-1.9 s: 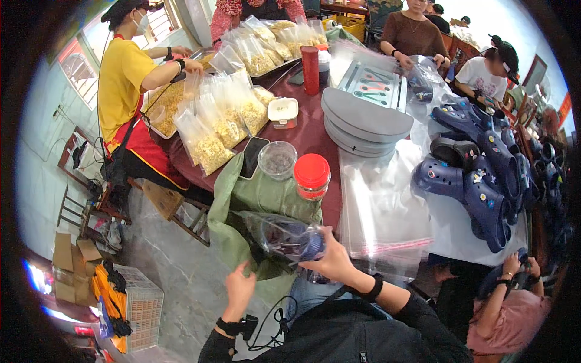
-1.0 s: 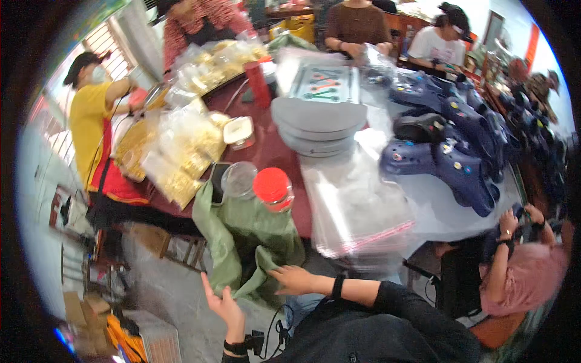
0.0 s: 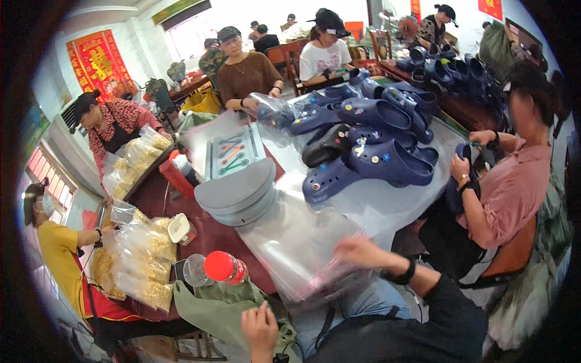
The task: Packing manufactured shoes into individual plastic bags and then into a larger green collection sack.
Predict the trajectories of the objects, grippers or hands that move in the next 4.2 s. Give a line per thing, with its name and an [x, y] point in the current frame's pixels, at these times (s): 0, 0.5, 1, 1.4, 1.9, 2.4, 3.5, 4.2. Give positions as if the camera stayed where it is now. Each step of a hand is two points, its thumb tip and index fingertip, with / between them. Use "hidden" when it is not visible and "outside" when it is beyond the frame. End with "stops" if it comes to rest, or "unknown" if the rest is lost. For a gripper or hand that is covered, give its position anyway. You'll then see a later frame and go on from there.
navy clog with flower charms: [390, 163] [390, 164] [390, 185] [354, 233] [341, 237] [366, 264] [337, 254] [331, 259]
clear plastic bag: [300, 245] [300, 245] [300, 245] [293, 238] [289, 241] [297, 239] [297, 227] [294, 223]
left hand: [265, 315]/[262, 305] [314, 279]/[310, 266] [316, 279]/[316, 265] [311, 275]/[308, 262] [304, 274]/[304, 262] [300, 264]/[299, 260] [304, 253]/[301, 242] [298, 264]/[297, 252]
right hand: [341, 256]/[339, 251] [423, 169]/[429, 168] [433, 208]/[427, 202] [410, 225]/[398, 219] [397, 231]/[385, 223] [422, 239]/[409, 228] [380, 280]/[388, 254] [371, 289]/[376, 268]

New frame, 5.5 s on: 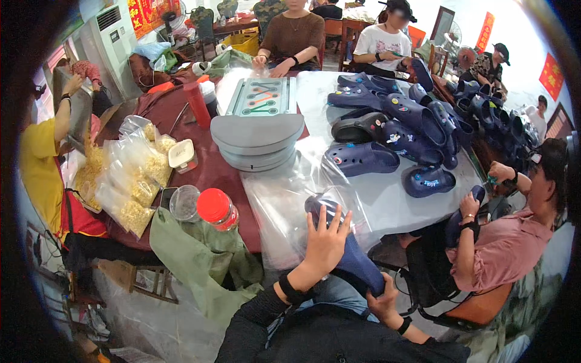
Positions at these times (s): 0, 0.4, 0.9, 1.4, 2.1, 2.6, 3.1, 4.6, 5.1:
navy clog with flower charms: [350, 250] [326, 227] [332, 214] [313, 213] [306, 212] [296, 213] [286, 213] [278, 216] [278, 216]
clear plastic bag: [307, 200] [306, 208] [319, 187] [300, 194] [295, 207] [285, 212] [285, 204] [297, 206] [290, 211]
left hand: [348, 231]/[349, 213] [354, 243]/[357, 226] [324, 244]/[321, 220] [293, 254]/[284, 228] [290, 253]/[271, 230] [281, 243]/[265, 224] [282, 250]/[267, 236] [280, 249]/[286, 244] [283, 253]/[288, 246]
right hand: [369, 290]/[382, 272] [354, 280]/[368, 263] [351, 260]/[362, 249] [328, 258]/[338, 247] [320, 256]/[334, 242] [311, 260]/[331, 242] [301, 262]/[318, 239] [320, 224]/[334, 207] [300, 250]/[298, 222]

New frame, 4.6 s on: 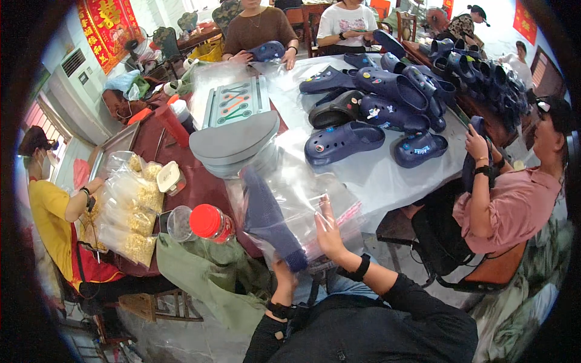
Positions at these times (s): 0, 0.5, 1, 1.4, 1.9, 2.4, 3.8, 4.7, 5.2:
navy clog with flower charms: [271, 218] [270, 219] [273, 217] [270, 215] [274, 211] [274, 205] [276, 198] [271, 197] [268, 197]
navy clog with round charm: [344, 142] [344, 142] [344, 142] [344, 142] [344, 142] [344, 142] [359, 145] [363, 266] [362, 269]
left hand: [280, 250]/[285, 243] [285, 253]/[287, 245] [286, 254]/[288, 249] [287, 253]/[289, 253] [283, 234]/[280, 217] [303, 239]/[294, 218] [319, 237]/[300, 211] [312, 231]/[307, 212] [309, 208]/[307, 199]
right hand: [311, 218]/[322, 197] [297, 248]/[290, 221] [306, 273]/[295, 229] [308, 264]/[300, 227] [312, 258]/[302, 226] [311, 257]/[299, 218] [359, 161]/[370, 159] [385, 273]/[379, 264] [385, 281]/[379, 270]

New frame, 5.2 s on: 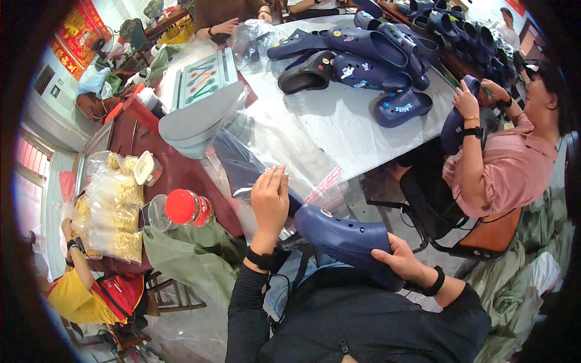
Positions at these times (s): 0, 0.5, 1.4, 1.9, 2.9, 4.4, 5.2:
navy clog with round charm: [347, 241] [339, 219] [331, 206] [337, 212] [292, 182] [279, 168] [285, 178]
left hand: [286, 178]/[284, 167] [293, 186]/[291, 172] [290, 189]/[289, 174] [286, 175]/[286, 165] [305, 190]/[310, 174] [318, 196]/[321, 177] [319, 247]/[297, 232]
right hand: [374, 252]/[368, 239] [356, 233]/[354, 221] [350, 219]/[348, 204] [355, 228]/[355, 212] [310, 196]/[304, 180] [301, 204]/[298, 184] [301, 182]/[298, 170]

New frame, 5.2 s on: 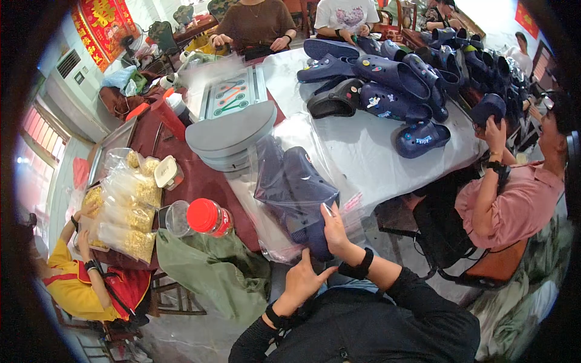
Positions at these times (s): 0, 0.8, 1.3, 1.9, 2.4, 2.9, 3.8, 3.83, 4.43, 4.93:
navy clog with flower charms: [272, 181] [269, 187] [269, 187] [270, 185] [280, 174] [285, 170] [293, 168] [294, 166] [300, 165] [301, 160]
navy clog with round charm: [309, 200] [307, 198] [306, 195] [306, 189] [314, 176] [317, 169] [322, 169] [323, 167] [329, 167] [327, 162]
clear plastic bag: [295, 186] [296, 187] [294, 186] [294, 185] [301, 179] [304, 176] [306, 173] [307, 171] [312, 173] [312, 171]
left hand: [333, 268]/[312, 252] [323, 248]/[326, 246] [309, 244]/[326, 242] [312, 233]/[325, 227] [313, 216]/[330, 213] [327, 216]/[340, 218] [285, 212]/[285, 212] [286, 211]/[286, 210] [296, 214]/[308, 209] [307, 220]/[310, 220]
right hand: [322, 205]/[320, 193] [340, 214]/[345, 209] [340, 212]/[344, 211] [341, 222]/[341, 216] [346, 216]/[346, 209] [340, 227]/[322, 206] [333, 225]/[326, 189] [333, 224]/[328, 187] [332, 221]/[341, 182] [330, 224]/[330, 186]

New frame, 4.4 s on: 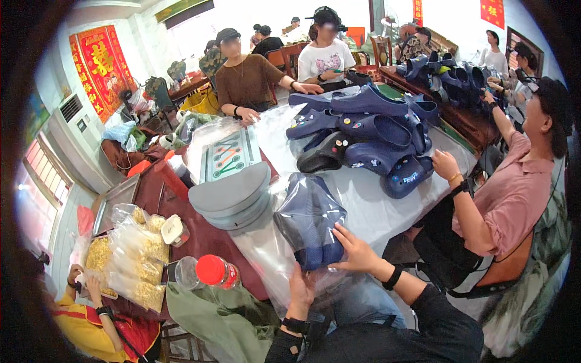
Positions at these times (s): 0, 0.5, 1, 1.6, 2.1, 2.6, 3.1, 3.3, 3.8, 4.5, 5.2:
green woven sack: [221, 316] [221, 316] [221, 316] [221, 316] [221, 316] [227, 316] [215, 323] [217, 326] [223, 328] [231, 334] [230, 322]
navy clog with flower charms: [294, 221] [296, 216] [293, 221] [295, 223] [311, 216] [298, 220] [250, 334] [239, 346] [229, 337] hidden hidden
navy clog with round charm: [323, 218] [321, 213] [315, 217] [314, 216] [327, 207] [330, 209] [271, 348] [255, 355] [233, 352] hidden hidden
clear plastic bag: [309, 225] [309, 223] [305, 227] [308, 224] [322, 215] [314, 218] [253, 343] [244, 352] [232, 344] hidden hidden
left hand: [298, 263]/[310, 258] [310, 268]/[313, 267] [313, 271]/[317, 270] [313, 271]/[322, 270] [265, 300]/[243, 302] [236, 341]/[239, 341] outside outside outside outside [274, 345]/[268, 345]
right hand: [332, 266]/[336, 229] [331, 268]/[326, 235] [326, 263]/[325, 234] [312, 269]/[327, 232] [344, 239]/[355, 219] [378, 261]/[370, 237] [314, 329]/[277, 306] [285, 350]/[249, 328] [252, 360]/[224, 349] [285, 351]/[285, 349] [282, 352]/[281, 352]

